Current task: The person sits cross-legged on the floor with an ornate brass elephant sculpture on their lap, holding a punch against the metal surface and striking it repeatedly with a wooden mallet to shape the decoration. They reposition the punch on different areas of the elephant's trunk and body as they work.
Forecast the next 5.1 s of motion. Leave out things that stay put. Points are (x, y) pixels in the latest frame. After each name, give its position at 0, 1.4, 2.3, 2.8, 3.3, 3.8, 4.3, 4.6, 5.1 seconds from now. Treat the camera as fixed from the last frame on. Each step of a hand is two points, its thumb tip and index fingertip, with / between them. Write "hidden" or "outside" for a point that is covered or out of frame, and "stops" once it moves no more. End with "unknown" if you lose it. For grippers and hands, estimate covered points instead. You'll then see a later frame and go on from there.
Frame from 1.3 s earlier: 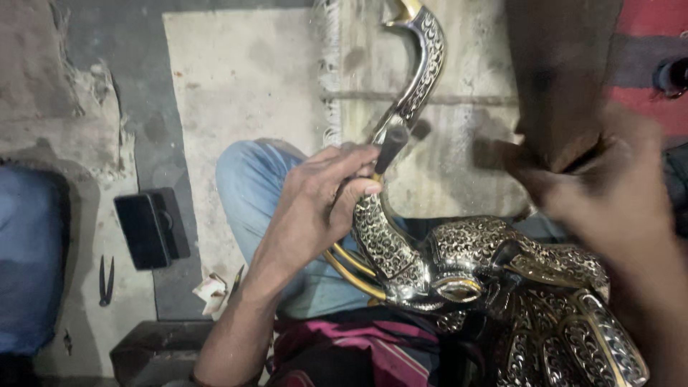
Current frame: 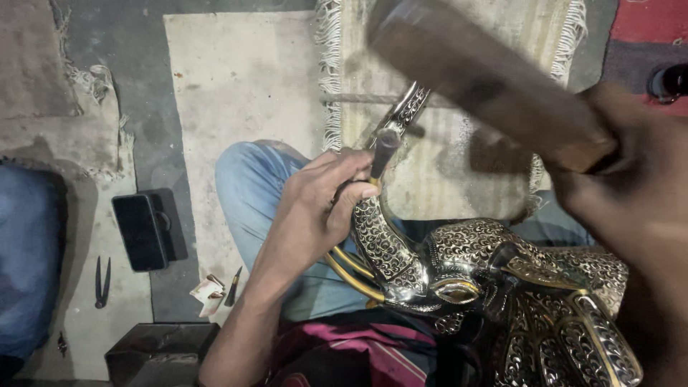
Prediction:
wooden block mallet: (492, 84) (459, 107) (455, 120) (464, 89) (500, 92) (433, 129) (439, 118) (496, 98) (528, 76)
metal punch: (382, 157) (400, 160) (393, 160) (389, 169) (393, 170) (392, 175) (392, 166) stops
left hand: (372, 185)/(369, 154) (385, 188)/(389, 155) (374, 187)/(385, 157) (380, 200)/(376, 172) (378, 198)/(378, 170) (374, 194)/(381, 181) (376, 196)/(379, 167) stops
right hand: (554, 150)/(565, 131) (522, 162)/(537, 159) (535, 178)/(531, 136) (540, 151)/(549, 123) (497, 177)/(522, 143) (525, 178)/(532, 144) (524, 160)/(537, 140) (520, 159)/(531, 146) (511, 163)/(529, 136)

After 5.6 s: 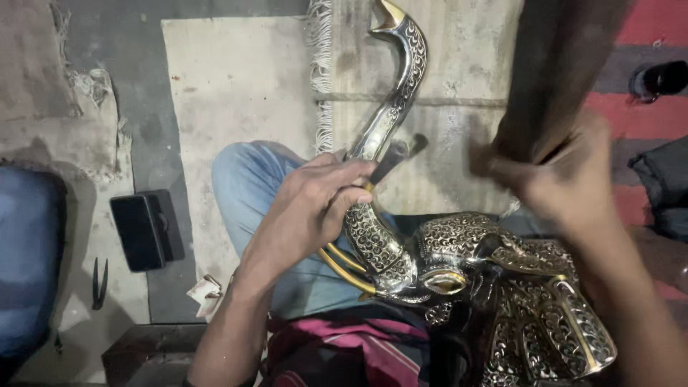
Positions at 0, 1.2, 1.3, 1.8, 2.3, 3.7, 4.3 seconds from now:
wooden block mallet: (557, 70) (428, 125) (456, 113) (538, 81) (473, 128) (430, 136) (467, 116)
metal punch: (386, 164) (380, 166) (371, 164) (378, 176) (378, 179) (377, 178) (377, 170)
left hand: (368, 194)/(372, 169) (366, 191)/(367, 168) (364, 197)/(362, 166) (367, 208)/(366, 179) (365, 208)/(368, 186) (360, 201)/(369, 182) (364, 200)/(365, 175)
right hand: (499, 160)/(513, 157) (524, 170)/(532, 146) (502, 172)/(516, 162) (486, 175)/(499, 138) (510, 182)/(504, 153) (517, 184)/(521, 146) (515, 180)/(507, 142)

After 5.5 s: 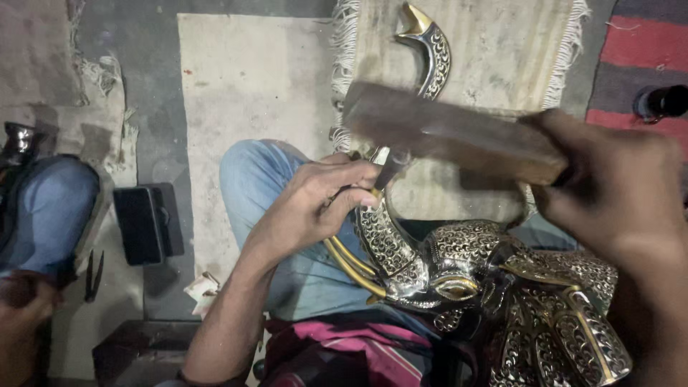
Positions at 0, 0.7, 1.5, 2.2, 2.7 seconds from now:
wooden block mallet: (457, 133) (437, 138) (499, 124) (470, 111) (452, 147)
metal punch: (387, 173) (383, 176) (383, 186) (381, 186) (352, 173)
left hand: (374, 198)/(379, 172) (371, 195)/(380, 179) (374, 216)/(373, 193) (371, 210)/(371, 197) (358, 197)/(363, 175)
right hand: (537, 185)/(535, 131) (513, 190)/(511, 129) (535, 162)/(529, 139) (525, 189)/(518, 153) (546, 203)/(541, 150)

